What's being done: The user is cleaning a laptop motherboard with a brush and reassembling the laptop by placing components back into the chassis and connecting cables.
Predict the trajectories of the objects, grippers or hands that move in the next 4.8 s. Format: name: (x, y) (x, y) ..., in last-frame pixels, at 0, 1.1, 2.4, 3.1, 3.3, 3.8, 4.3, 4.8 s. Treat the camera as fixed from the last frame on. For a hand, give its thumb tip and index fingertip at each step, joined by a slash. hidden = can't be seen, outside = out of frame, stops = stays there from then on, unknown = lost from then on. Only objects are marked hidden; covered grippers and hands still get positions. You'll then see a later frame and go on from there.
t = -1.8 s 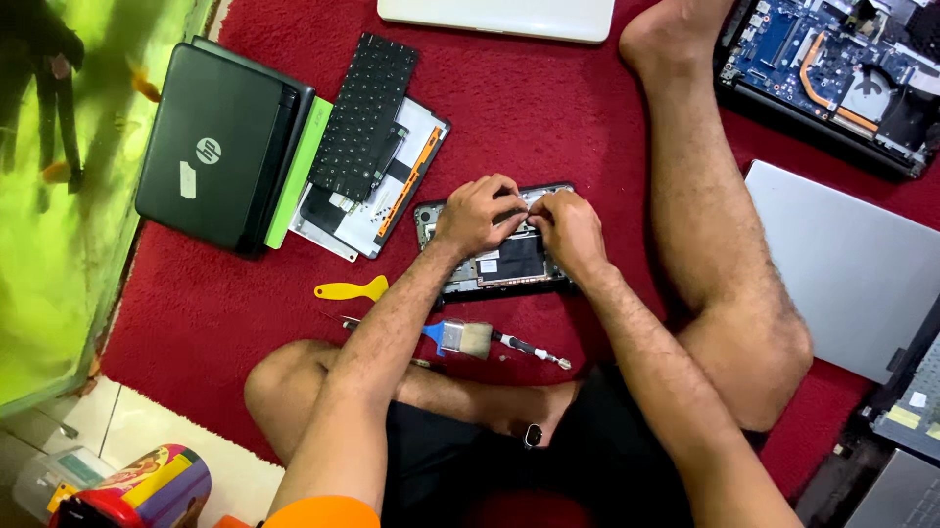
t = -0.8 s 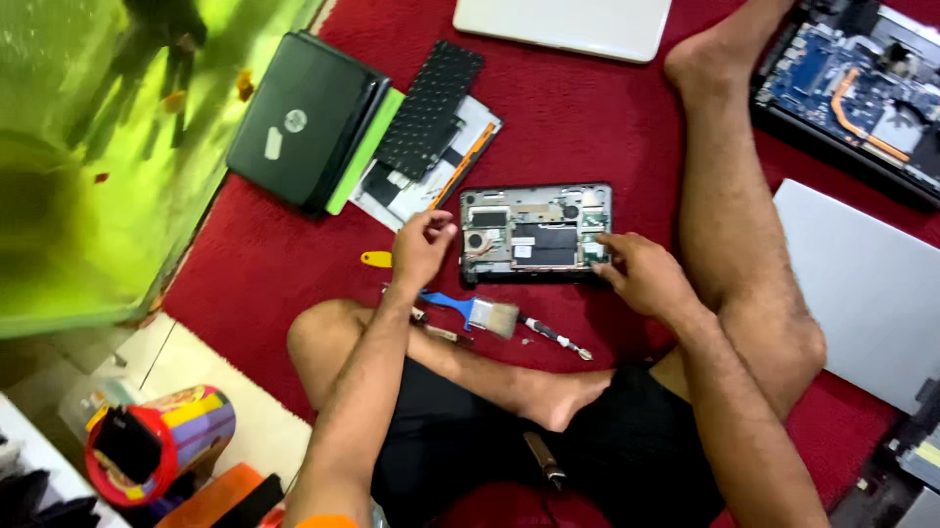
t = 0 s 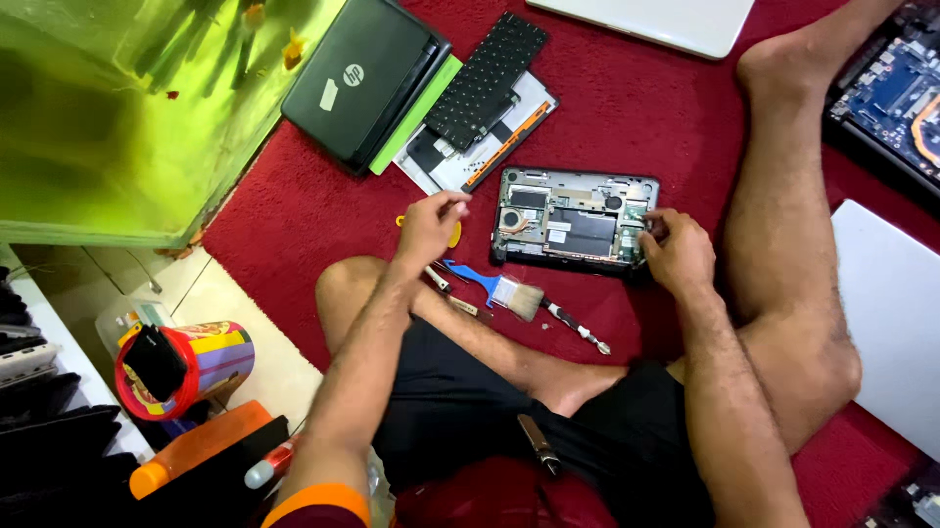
left hand: (462, 205)/(471, 197) (453, 167)/(446, 155) (635, 211)/(639, 206) (630, 225)/(627, 216) stops

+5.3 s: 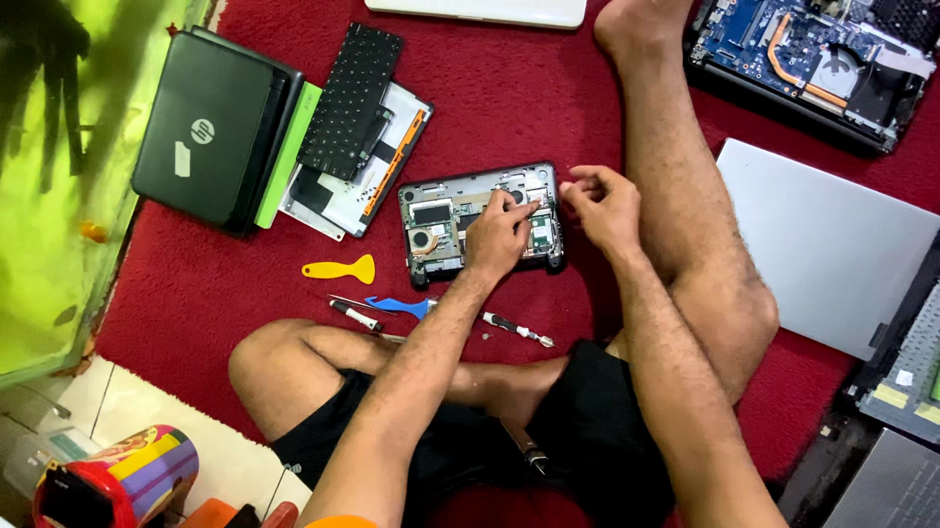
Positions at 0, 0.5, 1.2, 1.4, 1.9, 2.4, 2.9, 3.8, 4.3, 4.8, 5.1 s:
silver and black precision screwdriver: (517, 329) (497, 323) (502, 282) (505, 282) (591, 188) (592, 182) (574, 185) (545, 195) (535, 199) hidden hidden
left hand: (525, 221)/(539, 206) (357, 212)/(360, 201) (341, 199)/(341, 195) (329, 198)/(330, 198) (509, 206)/(505, 203) (520, 196)/(520, 196) (501, 198)/(509, 186) (500, 202)/(509, 170) (497, 214)/(504, 175) (351, 200)/(353, 198) (336, 201)/(337, 196)
right hand: (563, 192)/(568, 176) (508, 341)/(507, 319) (514, 299)/(505, 288) (510, 297)/(503, 278) (572, 194)/(632, 150) (570, 187)/(626, 152) (557, 194)/(593, 158) (537, 205)/(547, 176) (536, 203)/(546, 193) (532, 204)/(526, 184) (528, 205)/(524, 181)

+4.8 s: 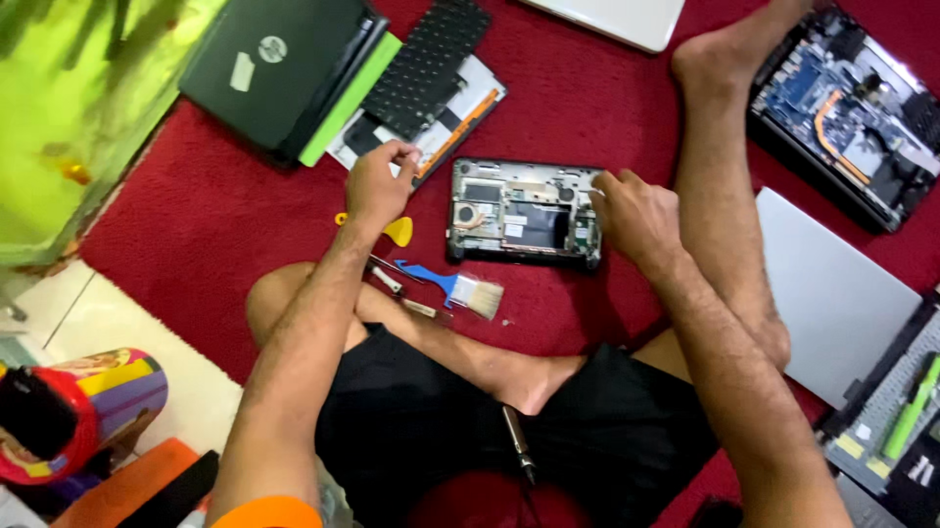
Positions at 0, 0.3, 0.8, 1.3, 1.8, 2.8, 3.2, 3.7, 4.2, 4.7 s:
silver and black precision screwdriver: hidden hidden hidden hidden (644, 187) (656, 207) (655, 208) (646, 211) (634, 213) (633, 215)
left hand: (418, 157)/(420, 155) (392, 156)/(393, 151) (408, 156)/(407, 154) (399, 139)/(400, 140) (528, 197)/(524, 198) (589, 205)/(589, 204) (592, 210)/(591, 207) (587, 204)/(589, 188) (597, 206)/(596, 202) (593, 210)/(596, 203)
right hand: (595, 202)/(595, 182) (593, 201)/(594, 178) (595, 202)/(600, 178) (593, 201)/(587, 171) (633, 183)/(661, 161) (675, 203)/(708, 189) (673, 203)/(704, 190) (660, 208)/(680, 195) (639, 209)/(650, 199) (641, 209)/(652, 200)

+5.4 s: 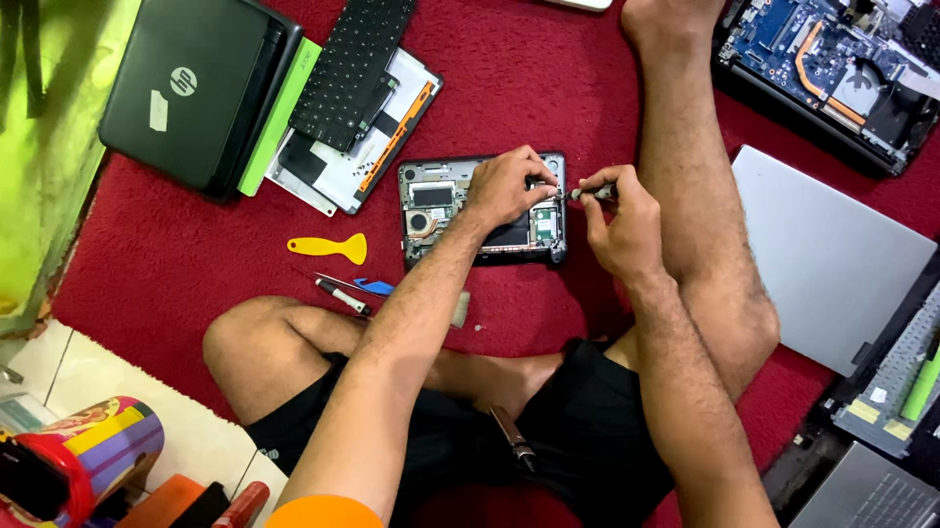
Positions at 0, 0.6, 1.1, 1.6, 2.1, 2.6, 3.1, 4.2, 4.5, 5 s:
silver and black precision screwdriver: (590, 192) (566, 191) (574, 194) (576, 191) (579, 191) (556, 300) stops
right hand: (586, 196)/(591, 187) (558, 196)/(568, 182) (553, 203)/(558, 181) (558, 201)/(558, 172) (567, 206)/(569, 177) (561, 233)/(558, 221) (563, 205)/(565, 189) stops

